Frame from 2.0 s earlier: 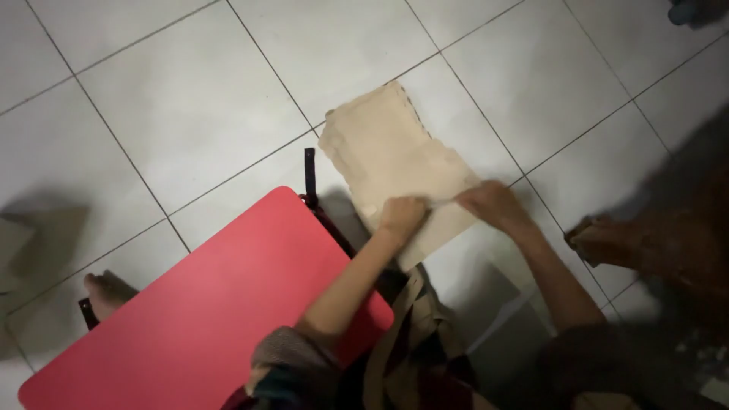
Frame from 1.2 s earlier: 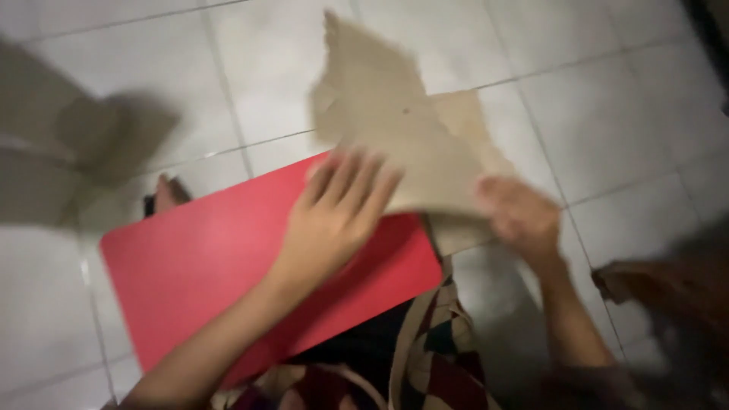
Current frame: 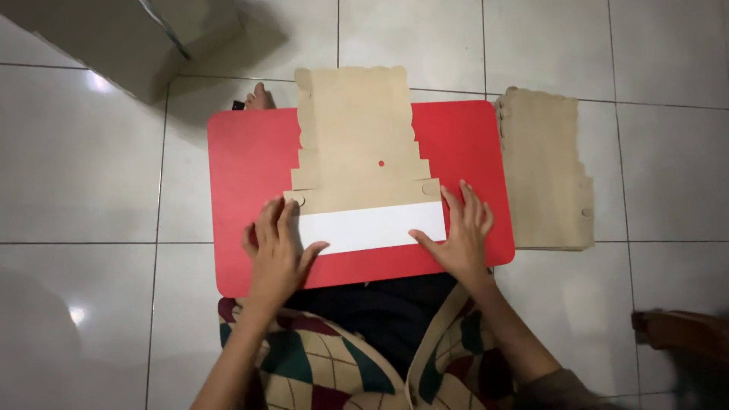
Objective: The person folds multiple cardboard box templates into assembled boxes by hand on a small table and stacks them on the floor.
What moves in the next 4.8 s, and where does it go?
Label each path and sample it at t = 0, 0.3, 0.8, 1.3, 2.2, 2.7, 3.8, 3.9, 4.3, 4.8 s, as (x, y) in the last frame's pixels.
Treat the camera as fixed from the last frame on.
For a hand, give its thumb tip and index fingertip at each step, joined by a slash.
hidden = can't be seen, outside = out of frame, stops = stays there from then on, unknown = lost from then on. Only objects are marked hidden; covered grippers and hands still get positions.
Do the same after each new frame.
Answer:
brown and white cardboard box template: (362, 169) (366, 177) (365, 190) (355, 200) (355, 200) (355, 208) (365, 152) (354, 155) (363, 214) (375, 179)
left hand: (329, 242)/(292, 202) (319, 278)/(297, 231) (318, 275)/(314, 266) (307, 203)/(264, 172) (332, 195)/(337, 182) (364, 191)/(361, 162) (298, 109)/(301, 99) (288, 103)/(291, 94) (292, 123)/(308, 110) (365, 158)/(345, 151)
right hand: (409, 234)/(444, 188) (420, 263)/(440, 226) (441, 273)/(455, 230) (421, 178)/(438, 154) (386, 191)/(376, 166) (371, 187)/(361, 160) (455, 176)/(466, 149) (455, 211)/(459, 208) (461, 158)/(467, 127) (449, 137)/(458, 131)

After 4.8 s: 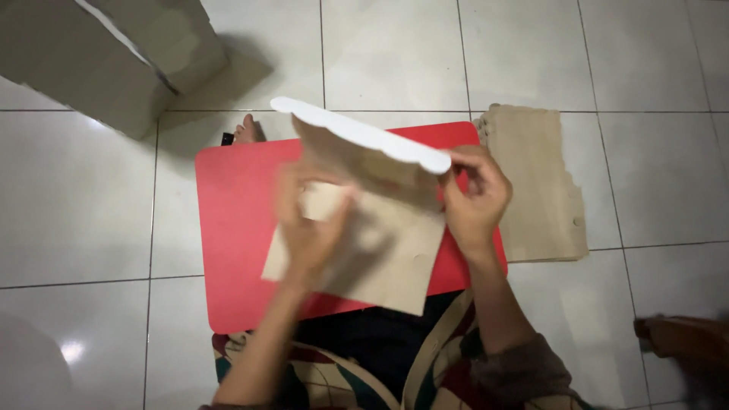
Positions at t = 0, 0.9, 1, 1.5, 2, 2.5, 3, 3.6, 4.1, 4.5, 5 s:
brown and white cardboard box template: (367, 205) (357, 218) (356, 216) (338, 192) (339, 185) (346, 191) (345, 200) (345, 185) (339, 188) (324, 174) (321, 184)
left hand: (355, 187)/(336, 182) (392, 193)/(380, 186) (388, 195)/(385, 187) (386, 203)/(388, 188) (392, 210)/(384, 195) (369, 262)/(361, 222) (333, 314)/(331, 287) (337, 262)/(352, 237) (358, 245)/(364, 243) (360, 219)/(355, 215) (366, 208)/(353, 201)
right hand: (437, 160)/(445, 155) (413, 204)/(421, 204) (406, 206)/(414, 207) (388, 200)/(394, 200) (384, 201)/(397, 208) (427, 188)/(455, 165) (414, 235)/(429, 213) (394, 222)/(414, 204) (374, 236)/(388, 233) (397, 232)/(415, 225) (393, 227)/(399, 216)

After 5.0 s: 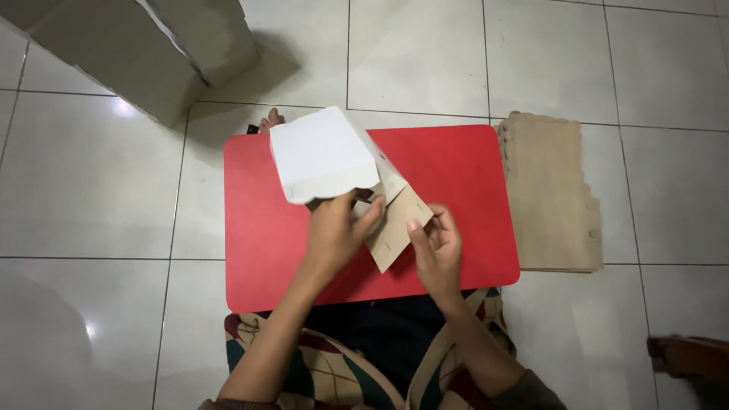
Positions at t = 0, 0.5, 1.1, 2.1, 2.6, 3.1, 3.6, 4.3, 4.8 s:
brown and white cardboard box template: (342, 177) (338, 173) (332, 182) (334, 181) (333, 183) (335, 182) (332, 183) (336, 185) (322, 215)
left hand: (384, 202)/(371, 196) (365, 193)/(356, 198) (372, 224)/(376, 207) (375, 216)/(359, 197) (364, 218)/(363, 195) (374, 213)/(373, 190) (382, 216)/(385, 201) (377, 288)/(376, 257) (397, 235)/(390, 208)
right hand: (409, 223)/(415, 212) (404, 214)/(405, 209) (394, 199)/(402, 213) (387, 209)/(393, 217) (388, 210)/(395, 219) (385, 208)/(392, 217) (386, 201)/(397, 196) (382, 217)/(400, 176) (359, 234)/(386, 195)

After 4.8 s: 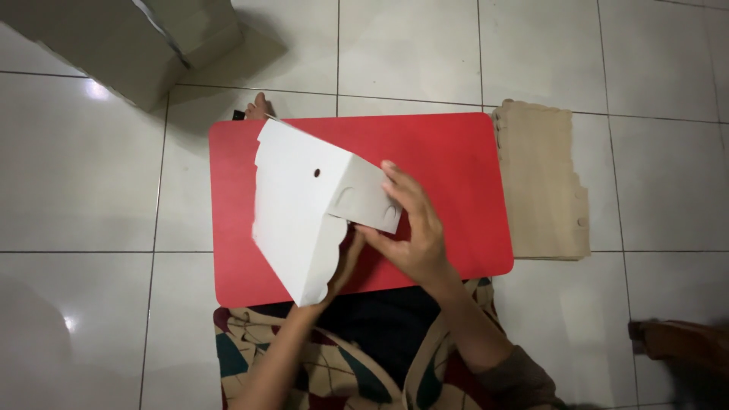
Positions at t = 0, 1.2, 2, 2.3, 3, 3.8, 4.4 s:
brown and white cardboard box template: (316, 205) (315, 199) (328, 188) (318, 165) (382, 239) (369, 222) (364, 223)
left hand: (394, 225)/(386, 197) (368, 207)/(357, 199) (376, 230)/(356, 197) (332, 233)/(366, 220) (344, 235)/(353, 217) (414, 235)/(397, 207) (385, 243)/(380, 236)
right hand: (354, 225)/(383, 183) (381, 208)/(382, 205) (374, 226)/(379, 228) (453, 199)/(432, 186) (453, 197)/(440, 172) (447, 206)/(439, 190) (445, 213)/(437, 194)

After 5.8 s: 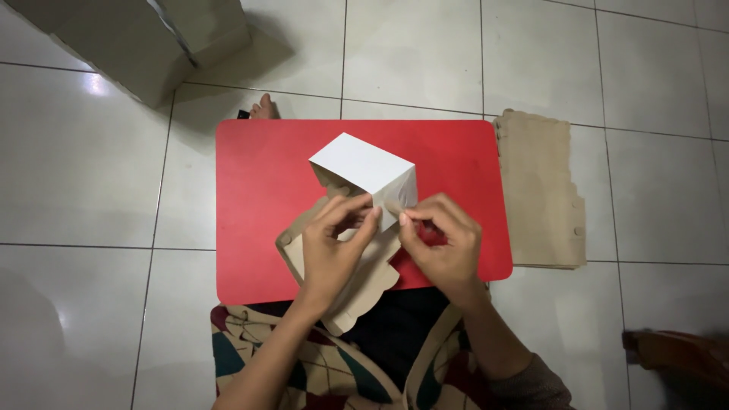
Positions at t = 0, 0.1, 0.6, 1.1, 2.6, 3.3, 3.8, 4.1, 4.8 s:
brown and white cardboard box template: (355, 214) (355, 214) (356, 213) (347, 218) (328, 202) (326, 207) (327, 205) (329, 204) (341, 190)
left hand: (382, 213)/(374, 195) (381, 213)/(373, 195) (385, 218)/(377, 198) (377, 210)/(371, 194) (363, 219)/(357, 207) (364, 221)/(353, 216) (370, 220)/(359, 212) (366, 223)/(359, 217) (373, 203)/(363, 200)
right hand: (401, 213)/(403, 212) (402, 213)/(404, 213) (393, 216)/(397, 214) (382, 225)/(397, 199) (390, 214)/(390, 210) (382, 216)/(380, 211) (380, 217)/(378, 214) (376, 220)/(377, 214) (366, 266)/(367, 256)

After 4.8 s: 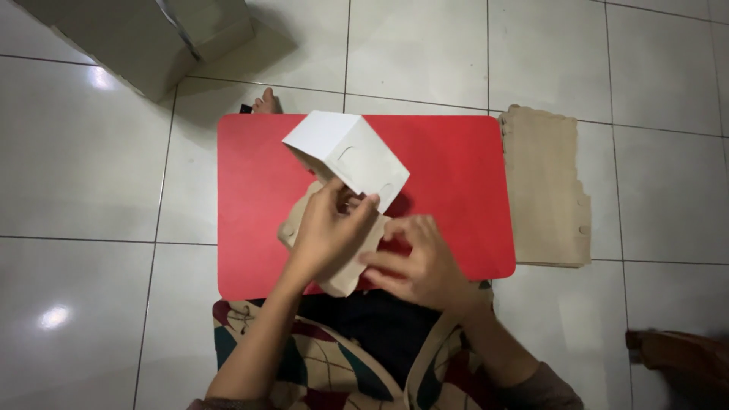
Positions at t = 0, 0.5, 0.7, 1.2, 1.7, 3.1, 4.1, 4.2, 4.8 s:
brown and white cardboard box template: (344, 188) (369, 177) (373, 181) (382, 170) (382, 171) (364, 161) (410, 248) (416, 247) (409, 186)
left hand: (376, 201)/(366, 198) (379, 245)/(369, 239) (379, 233)/(371, 227) (380, 240)/(393, 209) (379, 232)/(390, 214) (399, 216)/(408, 199) (406, 222)/(420, 148) (419, 223)/(423, 117) (359, 161)/(383, 131)
right hand: (368, 264)/(369, 255) (394, 237)/(397, 237) (391, 239)/(397, 245) (405, 231)/(407, 237) (406, 229)/(408, 235) (415, 201)/(414, 201) (435, 185)/(432, 170) (425, 178)/(420, 158) (450, 206)/(466, 154)

